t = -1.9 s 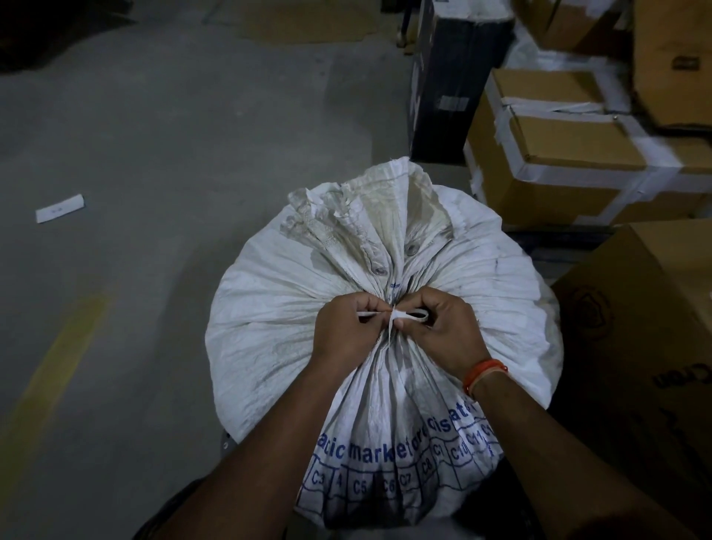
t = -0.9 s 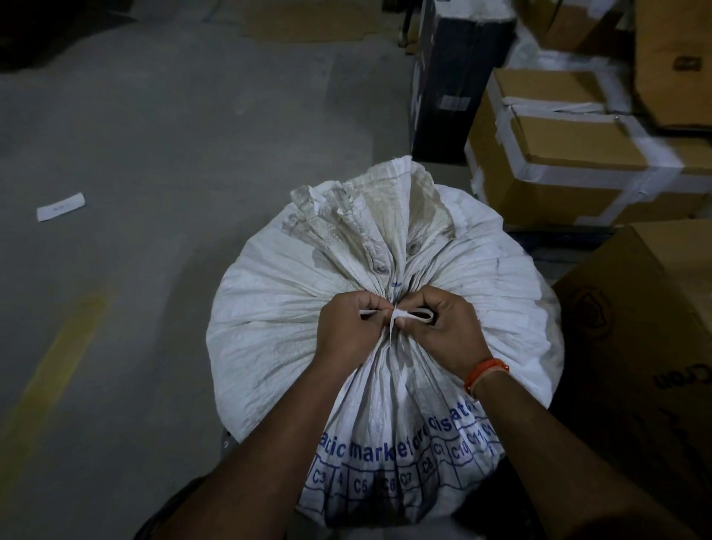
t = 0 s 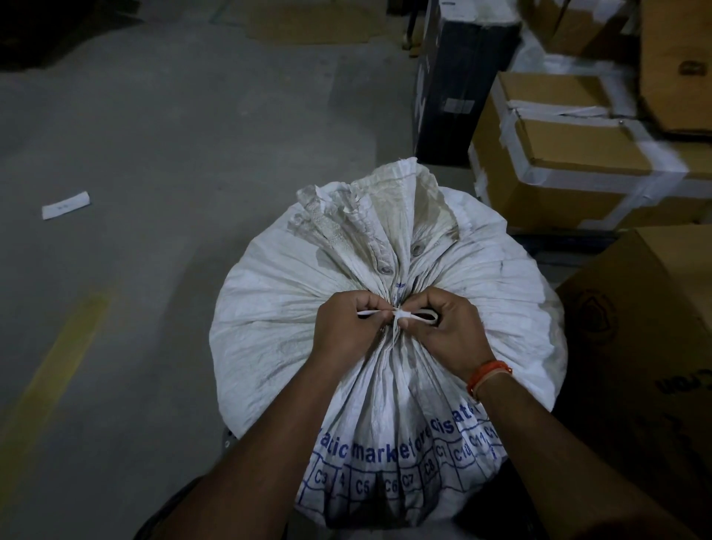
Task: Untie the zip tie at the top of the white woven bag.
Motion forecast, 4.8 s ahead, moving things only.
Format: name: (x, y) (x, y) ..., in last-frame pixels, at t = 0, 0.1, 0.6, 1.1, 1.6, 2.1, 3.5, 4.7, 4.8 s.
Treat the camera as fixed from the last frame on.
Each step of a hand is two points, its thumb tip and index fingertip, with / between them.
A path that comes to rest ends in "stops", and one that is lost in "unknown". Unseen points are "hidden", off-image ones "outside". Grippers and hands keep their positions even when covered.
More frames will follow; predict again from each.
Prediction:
right hand: (401, 321)/(405, 313) (401, 321)/(405, 314) (401, 320)/(406, 313) (401, 319)/(405, 312) (402, 321)/(406, 312) (401, 319)/(405, 312) (401, 319)/(405, 311) (419, 321)/(422, 314) (416, 320)/(420, 322)

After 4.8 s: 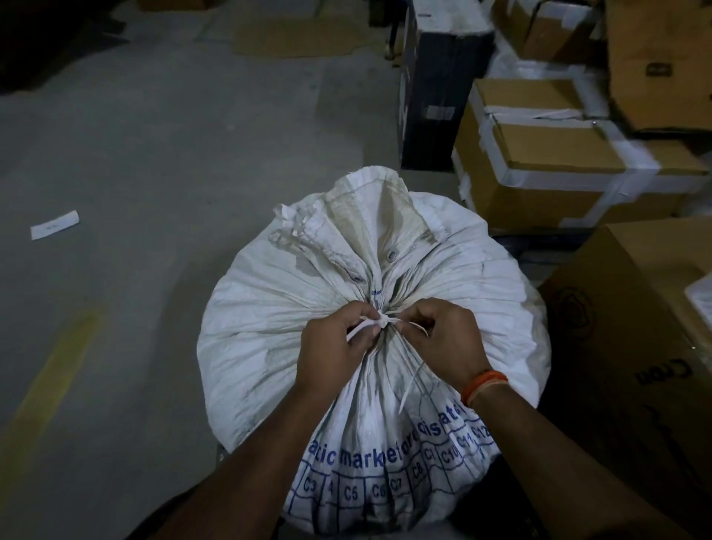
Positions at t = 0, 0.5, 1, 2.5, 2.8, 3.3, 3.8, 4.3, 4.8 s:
left hand: (375, 326)/(377, 319) (370, 328)/(376, 331) (368, 332)/(372, 332) (376, 325)/(384, 320) (374, 324)/(381, 320) (374, 328)/(381, 323) stops

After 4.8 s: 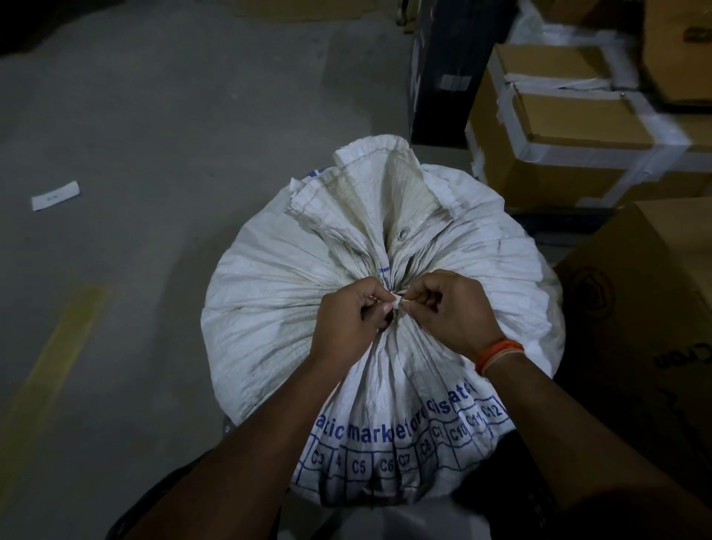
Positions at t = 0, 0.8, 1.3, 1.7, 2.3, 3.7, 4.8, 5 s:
right hand: (407, 306)/(410, 301) (409, 305)/(414, 305) (405, 307)/(408, 305) (412, 307)/(415, 305) (403, 307)/(407, 309) (416, 310)/(419, 308) (408, 310)/(411, 310) (426, 309)/(428, 309)

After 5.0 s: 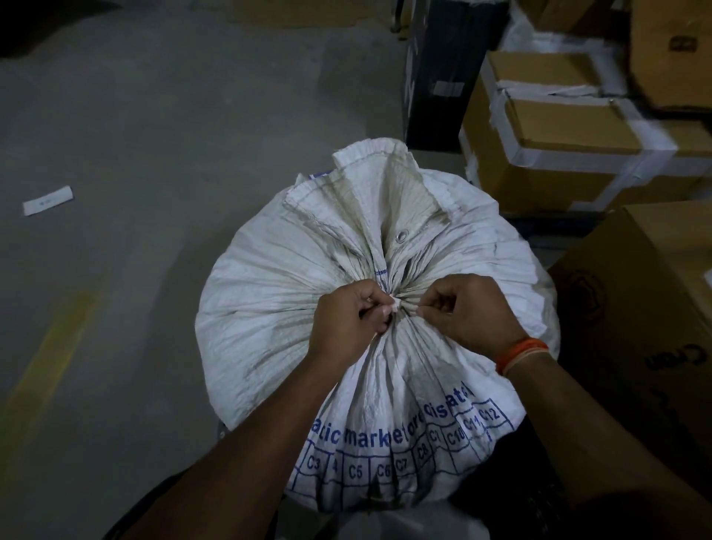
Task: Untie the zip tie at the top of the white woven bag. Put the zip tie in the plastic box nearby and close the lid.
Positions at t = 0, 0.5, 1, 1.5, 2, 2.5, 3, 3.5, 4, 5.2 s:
white zip tie: (397, 305) (396, 304) (391, 300) (378, 310) (502, 352) (612, 426) outside outside outside hidden
clear plastic box with lid: (709, 278) (709, 278) (709, 278) (709, 278) (709, 278) (709, 278) (709, 278) (709, 278) (709, 278) (685, 339)
left hand: (383, 308)/(389, 307) (381, 309)/(389, 307) (382, 298)/(378, 290) (369, 315)/(373, 312) (403, 361)/(413, 337) (459, 340)/(477, 326) (517, 307)/(570, 321) outside outside outside
right hand: (421, 312)/(423, 312) (415, 310)/(417, 311) (410, 308)/(414, 307) (396, 302)/(393, 309) (503, 362)/(506, 366) (604, 433)/(604, 443) (711, 413)/outside outside outside outside

